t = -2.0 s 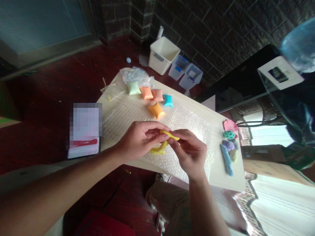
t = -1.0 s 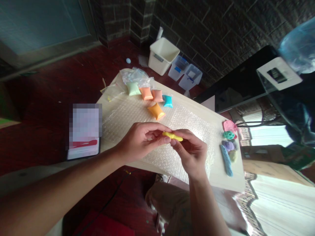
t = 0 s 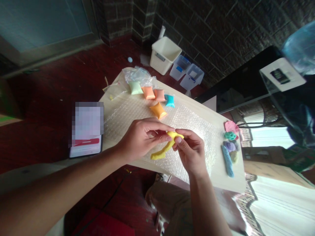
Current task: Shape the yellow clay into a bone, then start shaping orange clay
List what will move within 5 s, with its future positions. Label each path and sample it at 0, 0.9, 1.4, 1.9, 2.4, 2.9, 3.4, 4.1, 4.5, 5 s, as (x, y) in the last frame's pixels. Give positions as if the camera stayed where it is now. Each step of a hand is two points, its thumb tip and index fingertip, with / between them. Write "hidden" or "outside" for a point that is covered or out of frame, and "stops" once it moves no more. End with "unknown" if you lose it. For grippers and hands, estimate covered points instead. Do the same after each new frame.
yellow clay piece: (169, 146) (170, 149) (171, 142) (169, 137) (169, 135) (170, 137) (167, 140) (166, 142) (166, 143) (165, 144)

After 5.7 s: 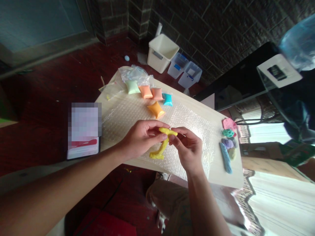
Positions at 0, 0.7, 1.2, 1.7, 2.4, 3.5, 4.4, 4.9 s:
yellow clay piece: (164, 144) (160, 148) (160, 148) (160, 148) (160, 145) (163, 144) (156, 146) (160, 145)
right hand: (170, 137)/(172, 131) (167, 141)/(167, 134) (170, 141)/(169, 134) (171, 140)/(171, 134) (169, 137)/(169, 133) (170, 137)/(169, 132) (166, 142)/(168, 133) (169, 138)/(168, 132)

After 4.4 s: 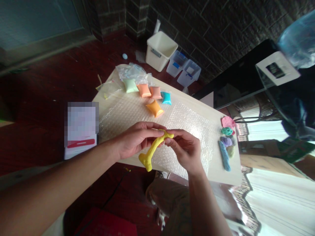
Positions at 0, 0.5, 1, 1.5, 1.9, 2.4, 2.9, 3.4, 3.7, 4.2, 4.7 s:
yellow clay piece: (155, 146) (159, 144) (160, 145) (161, 143) (158, 147) (158, 148) (162, 140) (167, 132) (168, 134) stops
left hand: (165, 134)/(167, 130) (167, 133)/(167, 128) (169, 134)/(166, 130) (170, 137)/(167, 133) (170, 133)/(171, 131) (172, 137)/(173, 135) (170, 132)/(169, 125) (172, 138)/(171, 134) (170, 140)/(169, 146) (168, 141)/(165, 147) (169, 140)/(166, 146)
right hand: (165, 141)/(166, 132) (168, 137)/(167, 131) (171, 134)/(169, 132) (172, 135)/(171, 133) (173, 136)/(173, 128) (172, 135)/(171, 134) (175, 130)/(171, 130) (174, 131)/(172, 130) (171, 132)/(166, 129) (175, 128)/(169, 127) (175, 129)/(169, 125)

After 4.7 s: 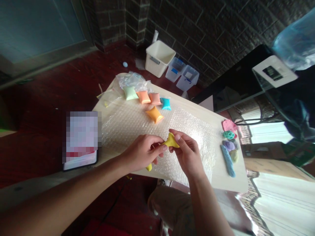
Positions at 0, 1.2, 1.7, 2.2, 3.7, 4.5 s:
yellow clay piece: (167, 143) (161, 157) (162, 153) (160, 142) (165, 146) (159, 132)
left hand: (169, 147)/(167, 153) (172, 149)/(173, 153) (171, 143)/(171, 152) (165, 130)/(168, 135) (168, 134)/(168, 144) (159, 121)/(164, 122)
right hand: (175, 135)/(169, 132) (173, 136)/(172, 136) (173, 137)/(170, 142) (172, 136)/(164, 137) (167, 138)/(159, 147) (162, 142)/(155, 145)

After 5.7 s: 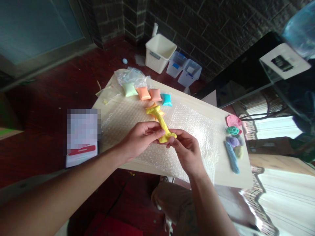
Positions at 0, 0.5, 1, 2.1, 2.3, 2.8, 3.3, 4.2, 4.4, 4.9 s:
yellow clay piece: (162, 123) (161, 122) (162, 122) (174, 123) (174, 122) (172, 118) (171, 123) (166, 143) (167, 144) (166, 155)
left hand: (170, 132)/(170, 133) (169, 135)/(171, 134) (170, 135)/(170, 134) (169, 140)/(171, 131) (167, 138)/(171, 130) (168, 138)/(172, 131) (167, 136)/(173, 129) (168, 133)/(171, 127) (170, 136)/(172, 126) (172, 141)/(176, 135)
right hand: (168, 138)/(167, 133) (166, 139)/(168, 133) (168, 140)/(169, 136) (172, 135)/(170, 133) (173, 135)/(172, 131) (171, 135)/(169, 132) (174, 136)/(172, 137) (176, 135)/(176, 130) (177, 133)/(174, 130) (171, 135)/(167, 135)

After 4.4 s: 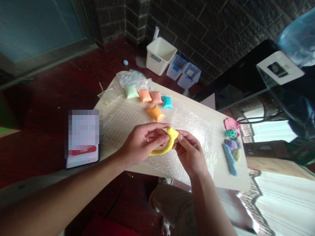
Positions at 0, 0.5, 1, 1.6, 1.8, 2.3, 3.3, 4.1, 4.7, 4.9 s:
yellow clay piece: (168, 146) (167, 156) (168, 154) (170, 149) (168, 152) (171, 153) (170, 153) (174, 155) (174, 149) (173, 149)
left hand: (171, 138)/(173, 128) (173, 143)/(177, 137) (169, 144)/(170, 141) (168, 148)/(171, 138) (168, 145)/(169, 139) (169, 146)/(170, 140) (168, 144)/(167, 144) (169, 146)/(170, 145) (175, 152)/(177, 146) (174, 149)/(175, 146)
right hand: (178, 135)/(175, 132) (172, 137)/(168, 137) (172, 137)/(169, 137) (174, 137)/(172, 138) (173, 137)/(172, 138) (174, 137)/(173, 138) (172, 137)/(171, 139) (172, 138)/(171, 140) (175, 137)/(172, 135) (175, 136)/(173, 135)

